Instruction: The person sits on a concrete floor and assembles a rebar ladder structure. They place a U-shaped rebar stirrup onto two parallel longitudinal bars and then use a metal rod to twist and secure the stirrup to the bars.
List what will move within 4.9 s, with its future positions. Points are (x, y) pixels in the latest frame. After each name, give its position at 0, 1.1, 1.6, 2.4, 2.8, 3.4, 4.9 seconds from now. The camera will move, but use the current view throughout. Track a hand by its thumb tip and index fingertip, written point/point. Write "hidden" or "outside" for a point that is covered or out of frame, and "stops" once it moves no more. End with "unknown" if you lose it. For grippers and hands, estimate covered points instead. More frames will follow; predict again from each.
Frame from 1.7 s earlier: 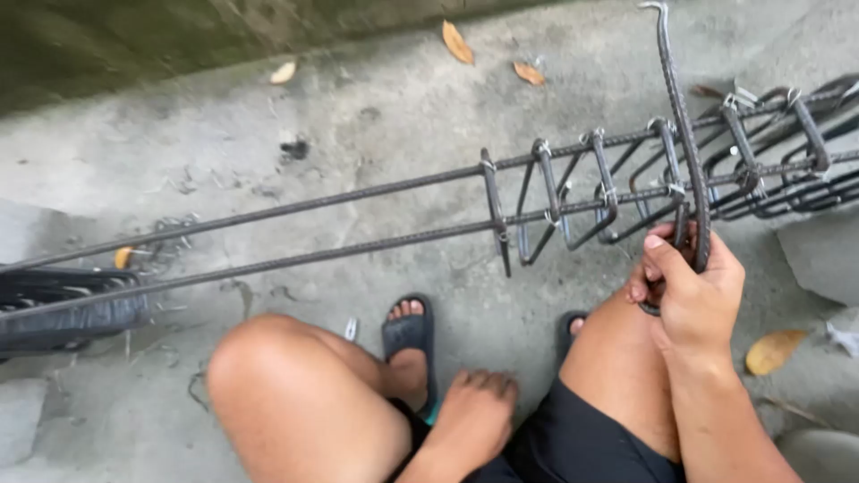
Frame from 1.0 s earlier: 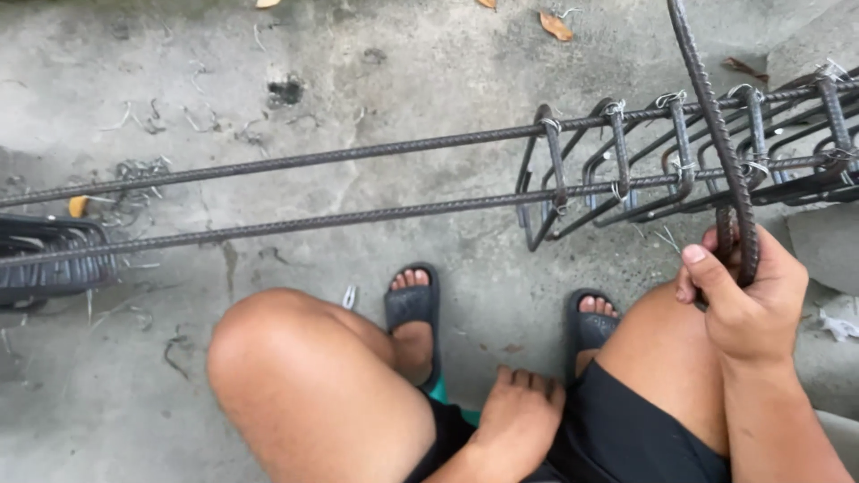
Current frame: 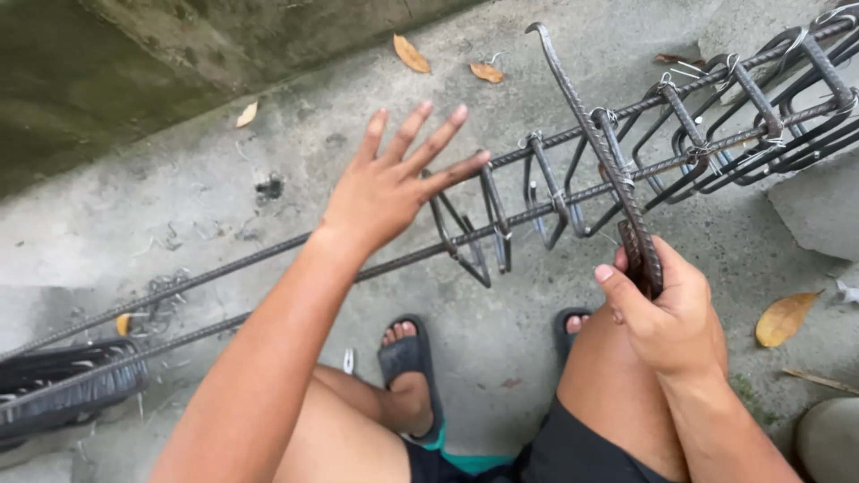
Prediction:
hooked rebar rod with looped handle: (608, 164) (465, 383) (491, 217) (465, 227) (500, 342) (474, 276) hidden
left hand: (387, 178)/(488, 155) (439, 390)/(429, 376) (478, 268)/(456, 250) (481, 267)/(470, 259) (471, 273)/(470, 262) (478, 279)/(477, 273) (438, 320)/(436, 312)
right hand: (600, 268)/(618, 275) (559, 396)/(540, 375) (559, 264)/(564, 256) (541, 265)/(542, 268) (554, 354)/(596, 350) (504, 277)/(538, 274) unknown

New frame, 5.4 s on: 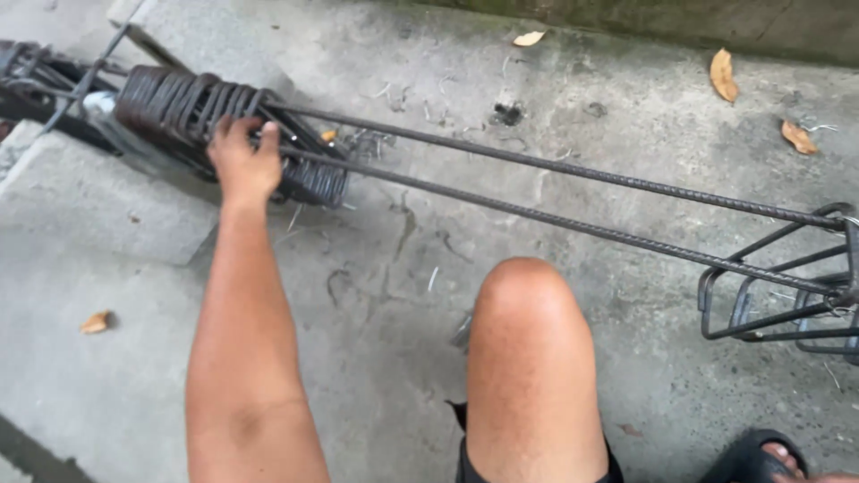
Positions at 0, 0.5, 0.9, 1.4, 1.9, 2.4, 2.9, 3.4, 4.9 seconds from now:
rectangular rebar stirrup: hidden (281, 135) (279, 130) (290, 141) (352, 167) (608, 225) (723, 248) (700, 252) (725, 250)
left hand: (271, 125)/(260, 121) (297, 135)/(276, 132) (278, 130)/(261, 119) (273, 134)/(262, 135) (344, 131)/(324, 123) (615, 197)/(623, 164) (768, 269)/(785, 204) (718, 292)/(757, 166) (724, 300)/(814, 162)

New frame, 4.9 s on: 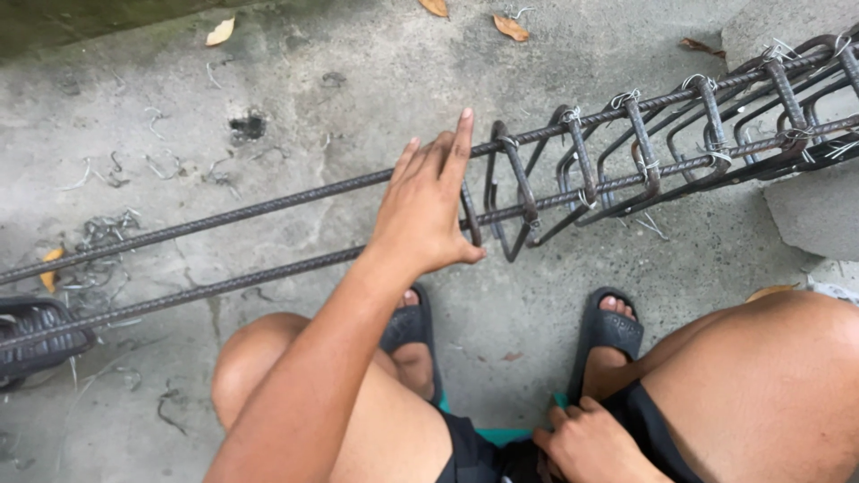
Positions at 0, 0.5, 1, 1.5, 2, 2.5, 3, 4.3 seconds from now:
hooked rebar rod with looped handle: hidden hidden (544, 476) (589, 418) (563, 370) (575, 361) hidden (384, 192)
rectangular rebar stirrup: (468, 208) (462, 206) (463, 188) stops
left hand: (484, 264)/(466, 114) (479, 266)/(470, 114) (428, 253)/(410, 130) (237, 230)/(192, 199) (343, 393)/(342, 392) (344, 349)/(331, 343) (354, 352)/(331, 340) (304, 307)/(268, 297)
right hand: (545, 454)/(545, 444) (552, 449)/(549, 442) (543, 470)/(547, 455) (576, 435)/(558, 406) (570, 397)/(585, 399) (573, 374)/(565, 344) (513, 338)/(515, 327) (402, 218)/(400, 203)

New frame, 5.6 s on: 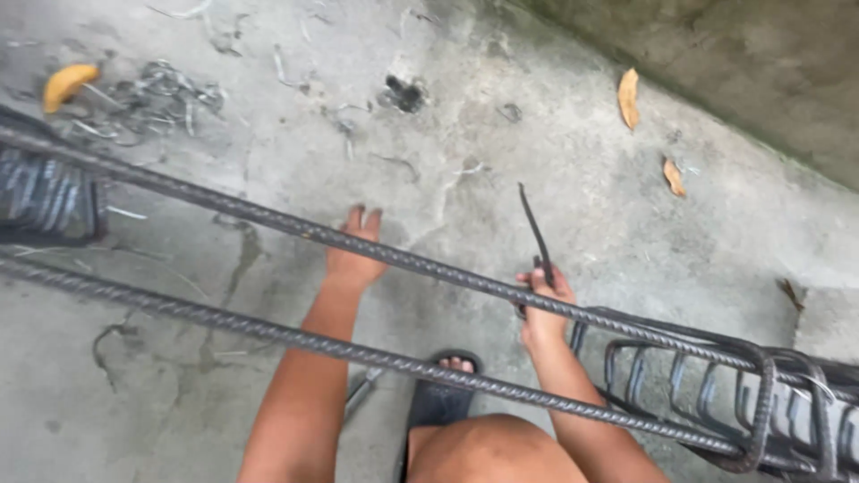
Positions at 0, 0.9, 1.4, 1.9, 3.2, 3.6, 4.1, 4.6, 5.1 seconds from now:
hooked rebar rod with looped handle: (540, 248) (526, 351) (589, 475) hidden outside outside outside outside outside
left hand: (384, 250)/(377, 213) (434, 238)/(423, 211) (323, 363)/(316, 353) outside outside outside outside outside outside
right hand: (536, 271)/(540, 265) (542, 387)/(538, 373) outside outside outside outside outside outside outside

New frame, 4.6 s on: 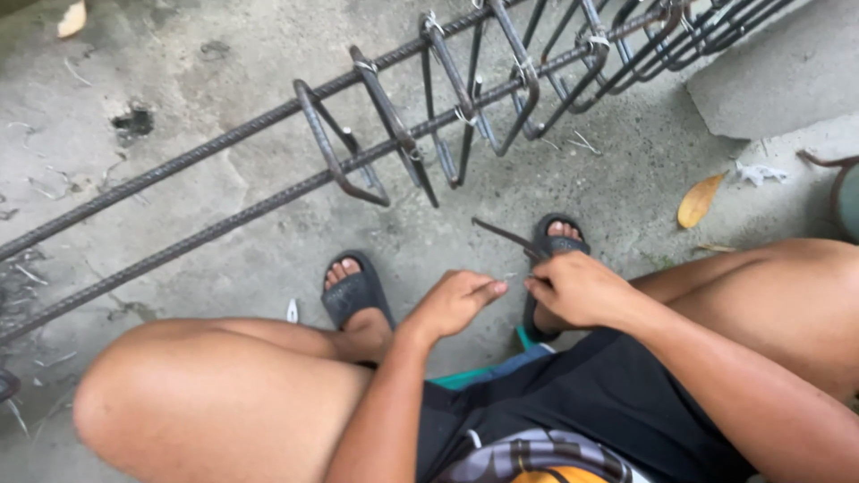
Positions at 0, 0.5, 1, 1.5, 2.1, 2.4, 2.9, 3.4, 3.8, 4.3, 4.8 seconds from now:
hooked rebar rod with looped handle: (526, 246) (531, 242) (524, 233) (517, 225) (530, 220) (527, 214) (553, 212) (512, 243) (516, 226) (490, 240) (471, 241)
short thin tie wire: (515, 279) (518, 251) (521, 224) (524, 198) (572, 198) (581, 200) hidden hidden hidden hidden hidden
left hand: (499, 283)/(483, 308) (473, 281)/(473, 290) (506, 263)/(509, 249) (513, 277)/(518, 283) (515, 261)/(524, 260) (518, 252)/(527, 276) (491, 246)/(499, 256) (437, 239)/(440, 237) (429, 242)/(435, 239) (433, 247)/(428, 249) (430, 233)/(427, 241)
right hand: (528, 285)/(543, 291) (533, 278)/(541, 276) (513, 271)/(513, 271) (525, 240)/(525, 244) (539, 219)/(536, 245) (542, 217)/(540, 243) (544, 237)/(552, 242) (483, 270)/(487, 249) (545, 226)/(548, 206) (525, 248)/(537, 257) (488, 250)/(500, 270)

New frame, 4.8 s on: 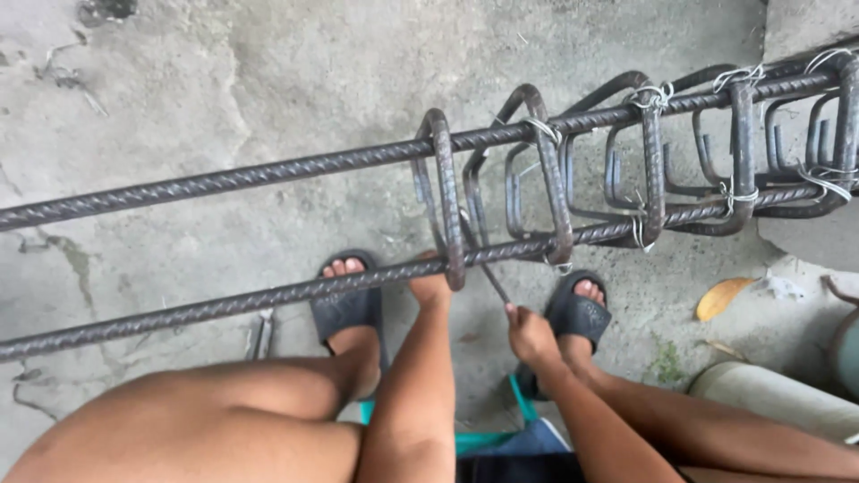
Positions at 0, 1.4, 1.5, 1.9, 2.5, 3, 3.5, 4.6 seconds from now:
hooked rebar rod with looped handle: (493, 279) (492, 275) (491, 273) (488, 277) (488, 280) (475, 276) stops
left hand: (447, 253)/(441, 259) (439, 269)/(440, 270) (443, 272)/(439, 271) (446, 260)/(440, 261) (440, 266)/(435, 268) (445, 264)/(451, 272) (437, 256)/(432, 257) (443, 281)/(443, 282)

